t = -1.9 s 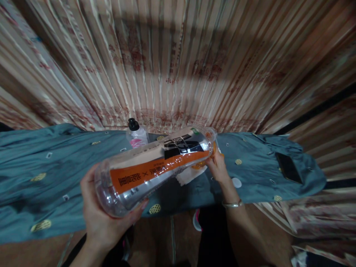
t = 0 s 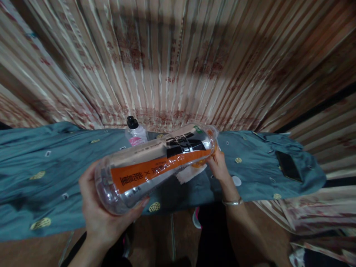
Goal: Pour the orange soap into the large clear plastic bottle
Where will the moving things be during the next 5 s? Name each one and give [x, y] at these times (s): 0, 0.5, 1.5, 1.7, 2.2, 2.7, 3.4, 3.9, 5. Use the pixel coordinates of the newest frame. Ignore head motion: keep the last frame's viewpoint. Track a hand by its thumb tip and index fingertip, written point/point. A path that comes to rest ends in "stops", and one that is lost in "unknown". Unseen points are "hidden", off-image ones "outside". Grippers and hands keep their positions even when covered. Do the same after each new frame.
large clear plastic bottle with orange label: [155, 167] [159, 163] [165, 160] [164, 160] [162, 160] stops
left hand: [145, 194]/[104, 157] [149, 190]/[108, 157] [154, 187]/[117, 158] [152, 186]/[116, 157] [153, 188]/[113, 157] [156, 191]/[110, 154] [155, 190]/[108, 153] [156, 189]/[111, 155] [154, 190]/[111, 155]

